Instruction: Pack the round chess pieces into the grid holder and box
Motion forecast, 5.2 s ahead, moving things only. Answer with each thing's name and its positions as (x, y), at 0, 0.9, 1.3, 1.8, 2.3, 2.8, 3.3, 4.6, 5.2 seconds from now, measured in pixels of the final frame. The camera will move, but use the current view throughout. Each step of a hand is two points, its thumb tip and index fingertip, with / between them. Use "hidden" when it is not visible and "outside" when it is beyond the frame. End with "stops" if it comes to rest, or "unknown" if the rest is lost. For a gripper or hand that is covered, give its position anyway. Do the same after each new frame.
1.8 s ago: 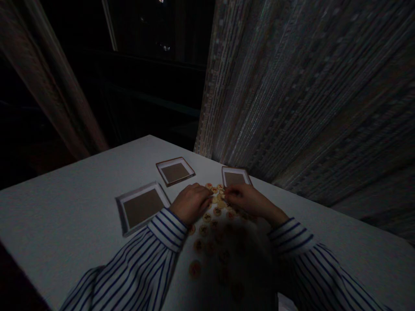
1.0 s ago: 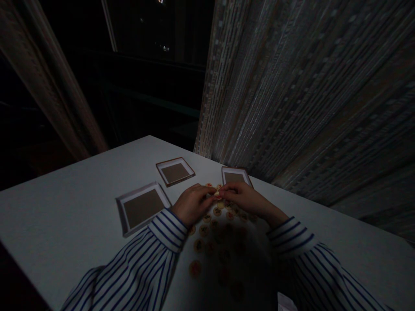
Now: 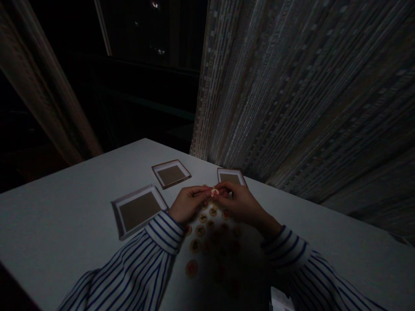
round wooden chess piece with red character: (215, 193) (220, 201) (222, 205) (234, 215) (261, 230) (297, 228) (320, 232) (314, 251) (311, 252)
left hand: (214, 193)/(215, 191) (224, 205)/(219, 199) (224, 204)/(219, 203) (235, 214)/(231, 211) (245, 226)/(237, 220) (275, 225)/(270, 224) (295, 222)/(294, 222) (285, 236)/(281, 230) (285, 237)/(281, 231)
right hand: (214, 197)/(213, 192) (223, 197)/(216, 199) (223, 212)/(217, 203) (236, 223)/(232, 211) (262, 240)/(258, 225) (305, 239)/(291, 222) (327, 240)/(310, 223) (318, 260)/(307, 256) (315, 259)/(307, 256)

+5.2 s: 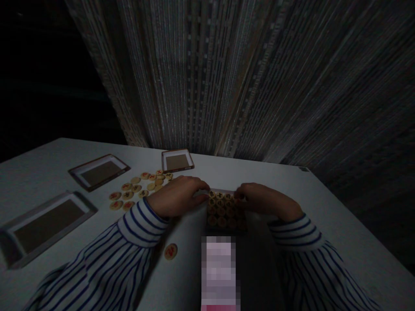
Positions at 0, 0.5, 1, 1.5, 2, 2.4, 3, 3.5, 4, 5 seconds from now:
left hand: (207, 195)/(210, 192) (207, 196)/(210, 191) (207, 196)/(209, 191) (207, 197)/(209, 192) (198, 182)/(200, 186) (189, 172)/(186, 176) (155, 162)/(161, 167) (146, 157)/(154, 156) (155, 159)/(158, 140) (159, 168)/(162, 168)
right hand: (240, 203)/(237, 203) (242, 203)/(237, 204) (243, 204)/(238, 205) (242, 204)/(238, 207) (243, 185)/(240, 189) (235, 183)/(232, 185) (226, 175)/(219, 171) (203, 159)/(190, 154) (196, 165)/(184, 150) (193, 179)/(190, 174)

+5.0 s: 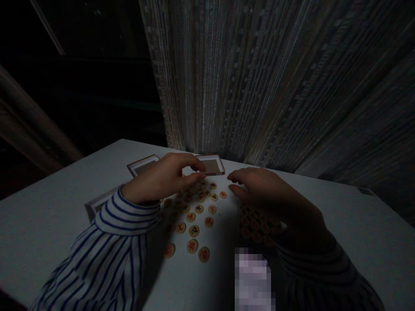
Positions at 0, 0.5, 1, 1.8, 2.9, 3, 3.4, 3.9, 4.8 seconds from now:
round wooden chess piece with red character: (209, 222) (209, 222) (209, 222) (209, 221) (212, 215) (212, 215) (216, 218) (219, 221) (228, 221)
left hand: (204, 173)/(204, 172) (208, 205)/(212, 198) (213, 221)/(214, 210) (210, 228)/(212, 217) (213, 218)/(218, 205) (215, 219)/(219, 207) (222, 224)/(222, 214) (227, 230)/(222, 218) (228, 221)/(232, 220)
right hand: (232, 186)/(227, 181) (242, 189)/(236, 182) (257, 202)/(249, 199) (257, 204)/(250, 202) (258, 204)/(250, 200) (257, 203)/(250, 201) (256, 205)/(249, 202) (254, 208)/(247, 205) (240, 231)/(235, 229)

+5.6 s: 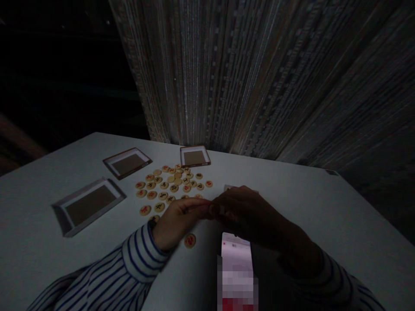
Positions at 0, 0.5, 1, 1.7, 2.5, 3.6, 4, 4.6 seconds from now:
round wooden chess piece with red character: (212, 209) (230, 194) (253, 190) (253, 190) (248, 195) stops
left hand: (211, 209)/(215, 207) (212, 205)/(211, 200) (229, 193)/(227, 185) (225, 188)/(229, 184) (223, 192)/(231, 188) (220, 193)/(231, 189) (220, 194)/(229, 188) (218, 185)/(223, 180)
right hand: (219, 216)/(215, 213) (240, 200)/(229, 189) (255, 193)/(249, 188) (254, 192)/(249, 191) (249, 197)/(245, 198) (251, 200)/(249, 204) (251, 200)/(250, 204) (254, 184)/(251, 187)

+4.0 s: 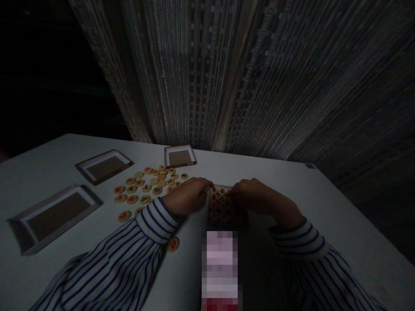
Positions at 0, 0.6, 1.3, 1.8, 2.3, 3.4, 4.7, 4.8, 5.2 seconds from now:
round wooden chess piece with red character: hidden hidden hidden hidden hidden (173, 178) (200, 174) (201, 175) (204, 176)
left hand: (203, 193)/(213, 187) (201, 185)/(206, 179) (171, 169)/(172, 173) (166, 184)/(168, 179) (170, 189)/(171, 186) (175, 183)/(175, 179) (201, 180)/(203, 171) (202, 180)/(204, 172) (205, 182)/(206, 174)
right hand: (235, 197)/(234, 201) (237, 182)/(235, 185) (233, 174)/(226, 172) (211, 176)/(207, 173) (210, 179)/(207, 176) (211, 179)/(208, 177) (211, 183)/(206, 175) (209, 181)/(207, 175) (208, 180)/(206, 176)

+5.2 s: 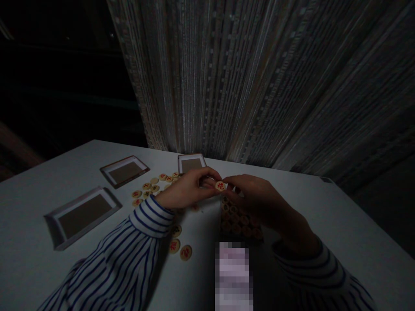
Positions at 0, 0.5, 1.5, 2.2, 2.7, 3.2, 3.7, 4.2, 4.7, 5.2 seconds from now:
round wooden chess piece with red character: (220, 186) (222, 185) (234, 192) (237, 200) (235, 202) stops
left hand: (221, 191)/(221, 184) (221, 189)/(221, 183) (221, 193)/(221, 187) (218, 196)/(219, 191) (219, 196)/(219, 191) (217, 196)/(218, 191) (217, 196)/(218, 191) (214, 193)/(215, 189) (207, 184)/(206, 187) (202, 176)/(200, 181)
right hand: (224, 190)/(221, 186) (225, 192)/(222, 183) (236, 195)/(235, 189) (242, 204)/(237, 200) (239, 206)/(236, 206) (240, 207)/(235, 204) (239, 206)/(236, 207) (239, 205)/(237, 204) (237, 194)/(240, 199) (231, 185)/(231, 188)

